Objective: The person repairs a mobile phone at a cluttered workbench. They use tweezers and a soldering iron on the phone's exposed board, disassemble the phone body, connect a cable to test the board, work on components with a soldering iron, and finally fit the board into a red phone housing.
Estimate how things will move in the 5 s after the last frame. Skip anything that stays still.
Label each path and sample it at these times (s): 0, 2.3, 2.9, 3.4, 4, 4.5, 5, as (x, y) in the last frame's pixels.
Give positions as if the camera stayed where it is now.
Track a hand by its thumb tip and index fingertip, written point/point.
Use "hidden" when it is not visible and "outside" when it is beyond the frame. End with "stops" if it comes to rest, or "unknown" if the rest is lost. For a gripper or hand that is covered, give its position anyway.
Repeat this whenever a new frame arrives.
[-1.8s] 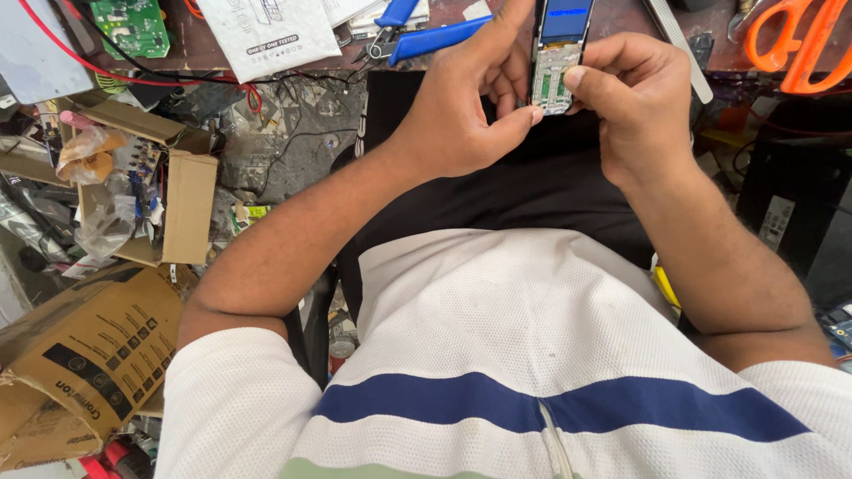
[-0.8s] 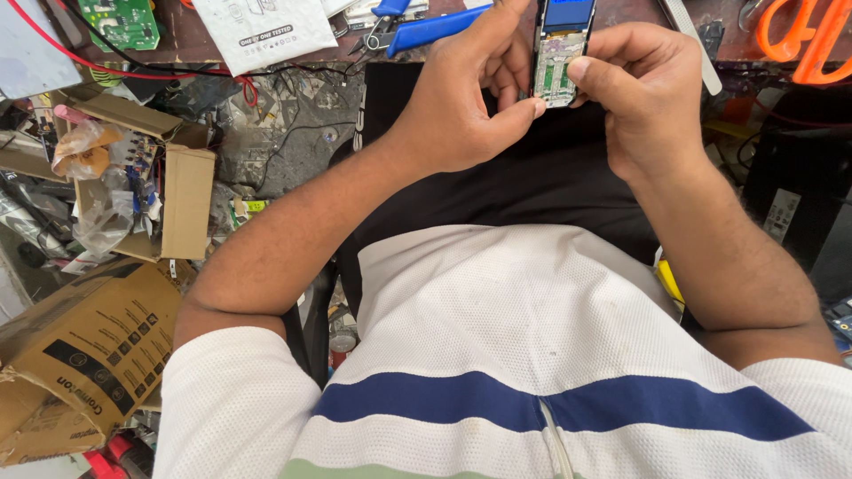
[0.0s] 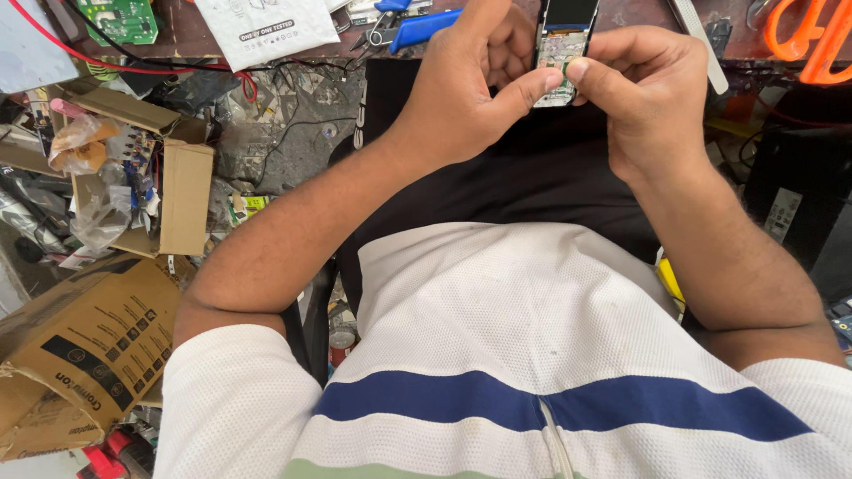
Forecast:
opened mobile phone with exposed board: (562, 45) outside outside outside outside outside outside
left hand: (553, 73)/(534, 29) outside outside outside outside outside outside

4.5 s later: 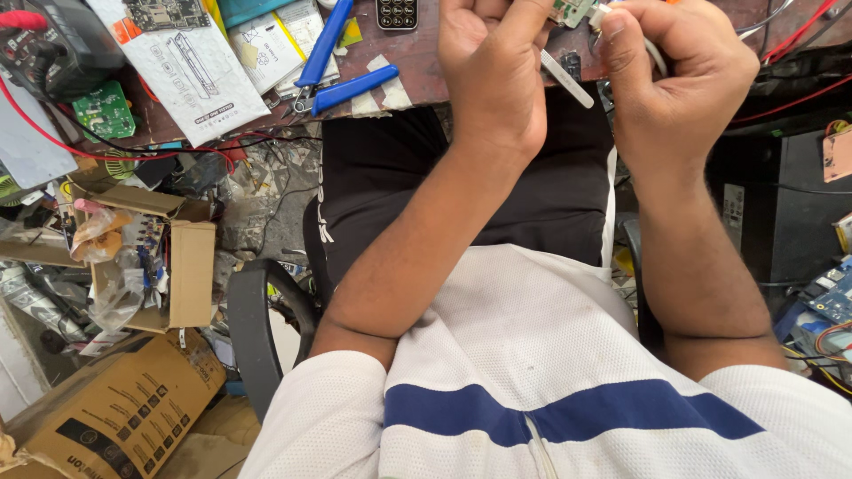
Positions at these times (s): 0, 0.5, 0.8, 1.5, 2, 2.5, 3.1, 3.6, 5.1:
opened mobile phone with exposed board: (570, 9) (577, 8) (568, 9) (562, 16) (570, 16) (576, 12) (582, 14) (594, 27) (526, 16)
white charging cable: (652, 53) (602, 21) (592, 24) (584, 74) (582, 99) (585, 98) (585, 99) (600, 142) (600, 142)
left hand: outside/(515, 1) outside/(529, 15) outside (570, 18)/(564, 21) (578, 17)/(569, 10) (583, 20)/(580, 13) (589, 22)/(591, 35) (610, 45)/(601, 53) (538, 26)/(533, 29)
right hand: (616, 27)/(612, 23) (617, 13)/(605, 9) (614, 13)/(598, 21) (592, 45)/(600, 19) (576, 55)/(598, 8) (577, 52)/(608, 12) (579, 49)/(610, 22) outside/(644, 2) outside/(611, 12)

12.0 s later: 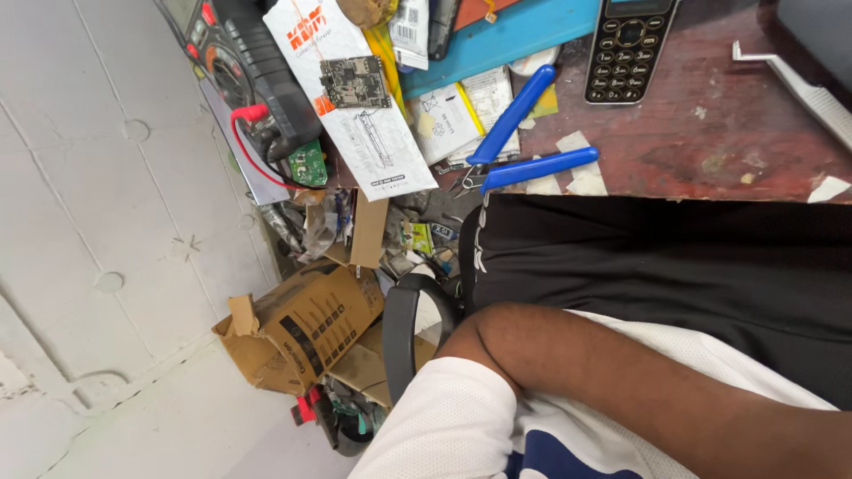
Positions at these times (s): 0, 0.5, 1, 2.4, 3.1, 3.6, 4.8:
opened mobile phone with exposed board: hidden hidden hidden (747, 198) (719, 164) (667, 161) (673, 163)
small round black speaker: hidden hidden hidden outside outside (763, 137) (734, 136)

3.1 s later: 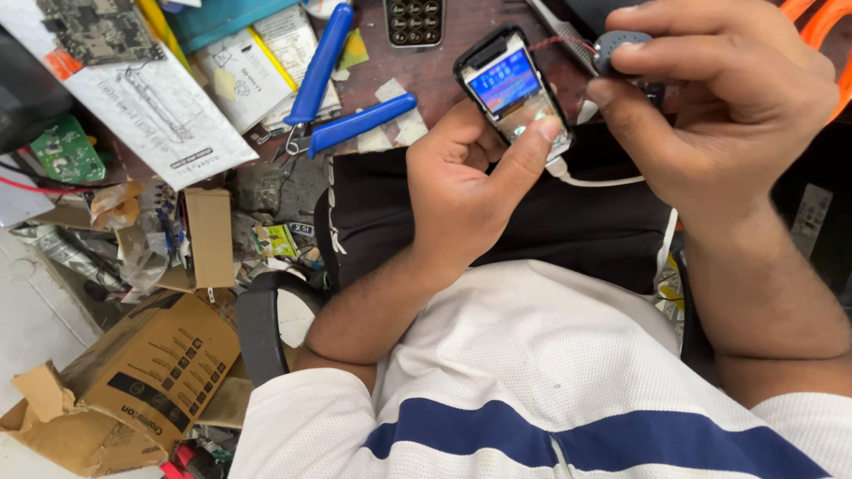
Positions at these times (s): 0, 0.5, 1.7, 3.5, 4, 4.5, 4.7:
opened mobile phone with exposed board: (515, 100) (478, 103) (482, 101) (495, 129) stops
small round black speaker: (620, 53) (540, 67) (519, 66) (529, 48) stops
black soldering iron: hidden hidden hidden hidden hidden outside (746, 180)
left hand: (545, 134)/(540, 129) (491, 127)/(475, 84) (497, 112)/(415, 30) (506, 59)/(486, 44) (509, 49)/(489, 35) (501, 55)/(485, 47) (494, 52)/(483, 49)
right hand: (610, 81)/(627, 59) (560, 87)/(551, 81) (546, 114)/(533, 96) unknown

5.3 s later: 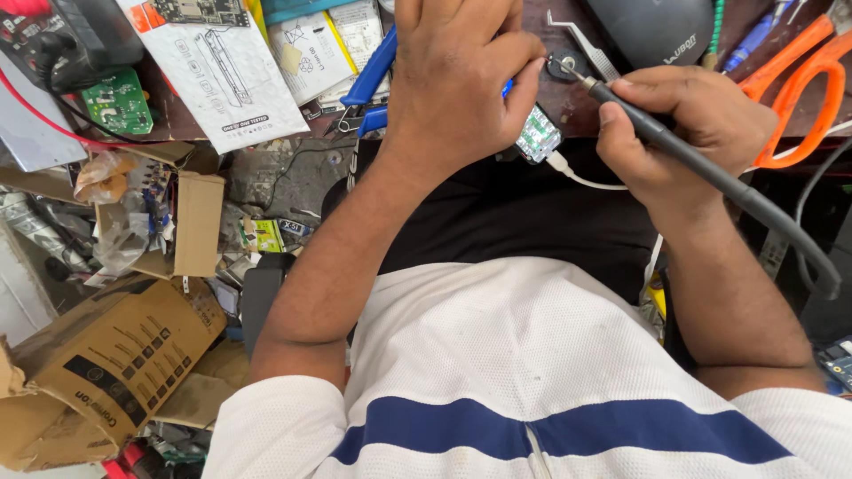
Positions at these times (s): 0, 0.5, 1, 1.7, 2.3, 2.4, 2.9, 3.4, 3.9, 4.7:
black soldering iron: (692, 157) (678, 162) (677, 160) (676, 156) (674, 157) (691, 159) (690, 134) (637, 137) (635, 136) (648, 138)
left hand: (535, 63)/(530, 59) (532, 65)/(532, 58) (532, 59)/(531, 55) (529, 58)/(527, 58) (531, 61)/(533, 55) (534, 61)/(534, 56) (539, 63)/(539, 62) (539, 65)/(540, 60) (546, 76)/(545, 57) (548, 68)/(546, 58)
right hand: (612, 101)/(627, 92) (605, 108)/(621, 99) (605, 108)/(623, 99) (611, 107)/(622, 93) (611, 107)/(624, 93) (614, 101)/(631, 90) (611, 85)/(637, 77) (578, 77)/(599, 81) (578, 73)/(600, 82) (593, 83)/(611, 80)

